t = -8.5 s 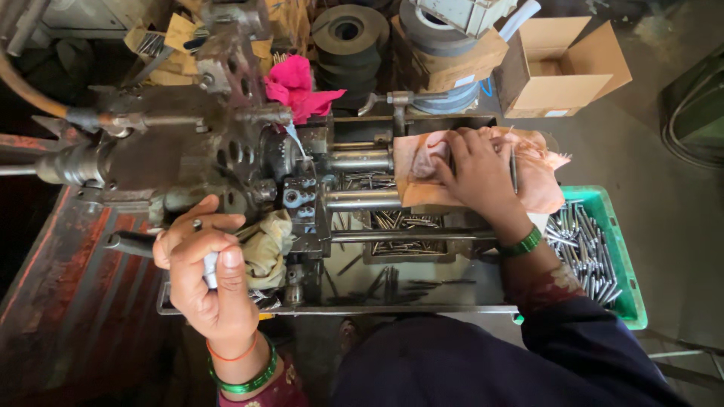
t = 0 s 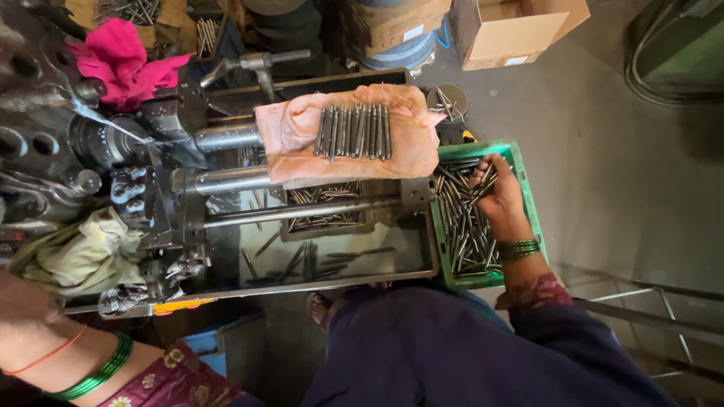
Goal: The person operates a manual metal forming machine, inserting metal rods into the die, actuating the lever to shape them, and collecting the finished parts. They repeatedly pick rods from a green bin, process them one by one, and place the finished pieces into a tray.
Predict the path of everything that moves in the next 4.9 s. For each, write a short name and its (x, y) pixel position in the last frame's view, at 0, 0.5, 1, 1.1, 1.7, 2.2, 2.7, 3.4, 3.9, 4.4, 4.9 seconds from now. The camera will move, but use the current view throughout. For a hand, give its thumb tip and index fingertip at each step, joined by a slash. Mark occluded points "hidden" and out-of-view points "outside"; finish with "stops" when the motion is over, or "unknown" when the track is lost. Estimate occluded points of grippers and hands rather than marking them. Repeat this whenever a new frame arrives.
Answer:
handful of steel rods: (484, 181) (432, 183) (427, 113) (371, 98) (271, 121) (166, 146) stops
single steel rod: hidden hidden hidden hidden hidden (121, 124) (94, 126) (58, 129) (61, 139) outside outside
right hand: (493, 145)/(489, 150) (458, 159)/(444, 164) (492, 69)/(482, 78) (423, 59)/(424, 79) (339, 107)/(369, 94) (245, 125)/(234, 115) (152, 134)/(167, 133) (184, 129)/(193, 125) (195, 121)/(189, 118) (171, 76)/(164, 55) (100, 60)/(91, 20)

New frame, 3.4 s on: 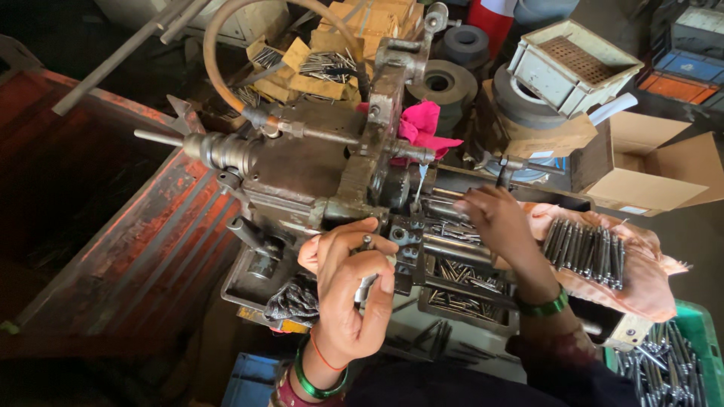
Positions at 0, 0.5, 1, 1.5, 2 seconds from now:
single steel rod: (452, 197) (433, 200) (426, 200) (422, 203) (416, 208)
right hand: (458, 205)/(460, 204) (461, 201)/(450, 194) (489, 168)/(465, 144) (466, 146)/(443, 108) (497, 163)/(464, 125)

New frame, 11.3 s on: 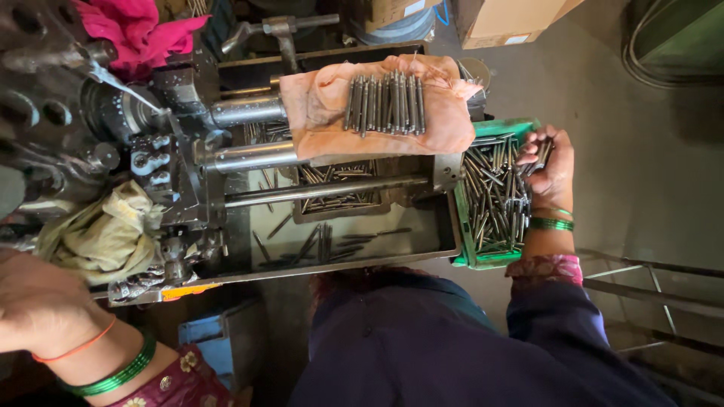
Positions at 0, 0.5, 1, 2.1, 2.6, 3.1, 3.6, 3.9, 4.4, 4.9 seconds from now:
handful of steel rods: (540, 156) (521, 136) (522, 160) (436, 84) (388, 101) (251, 97) stops
single steel rod: hidden hidden hidden hidden hidden (252, 86) (234, 86) (224, 86) (207, 85) (187, 100)
right hand: (543, 122)/(542, 132) (509, 118)/(517, 127) (536, 119)/(531, 126) (465, 43)/(468, 50) (400, 62)/(419, 60) (258, 101)/(245, 85) (158, 108)/(168, 102) (177, 107)/(172, 102) (224, 82)/(222, 80) (214, 97)/(207, 94)

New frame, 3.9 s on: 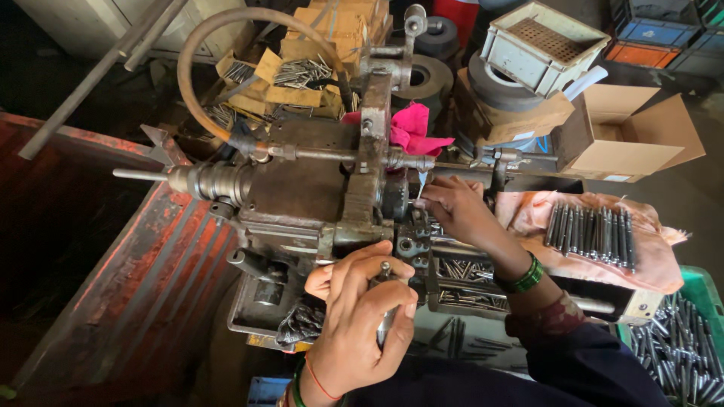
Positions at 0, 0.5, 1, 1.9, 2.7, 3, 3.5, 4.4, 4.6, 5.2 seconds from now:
steel machine lever handle: (385, 323) (386, 323) (385, 324) (384, 323) (380, 336) (375, 339) (311, 354) hidden hidden (351, 355)
single steel rod: (476, 199) (456, 194) (430, 201) (414, 203) hidden hidden hidden hidden hidden hidden
left hand: (408, 307)/(410, 293) (408, 308)/(410, 296) (405, 307)/(409, 295) (404, 307)/(408, 296) (411, 307)/(382, 304) (401, 317)/(372, 311) (332, 339)/(308, 330) unknown
right hand: (430, 206)/(425, 201) (476, 196)/(469, 193) (457, 203)/(448, 199) (441, 213)/(421, 192) (584, 340)/(577, 327) (557, 340)/(555, 337) (562, 337)/(561, 332) (564, 354)/(561, 347) (552, 366)/(554, 369) (550, 356)/(553, 358)

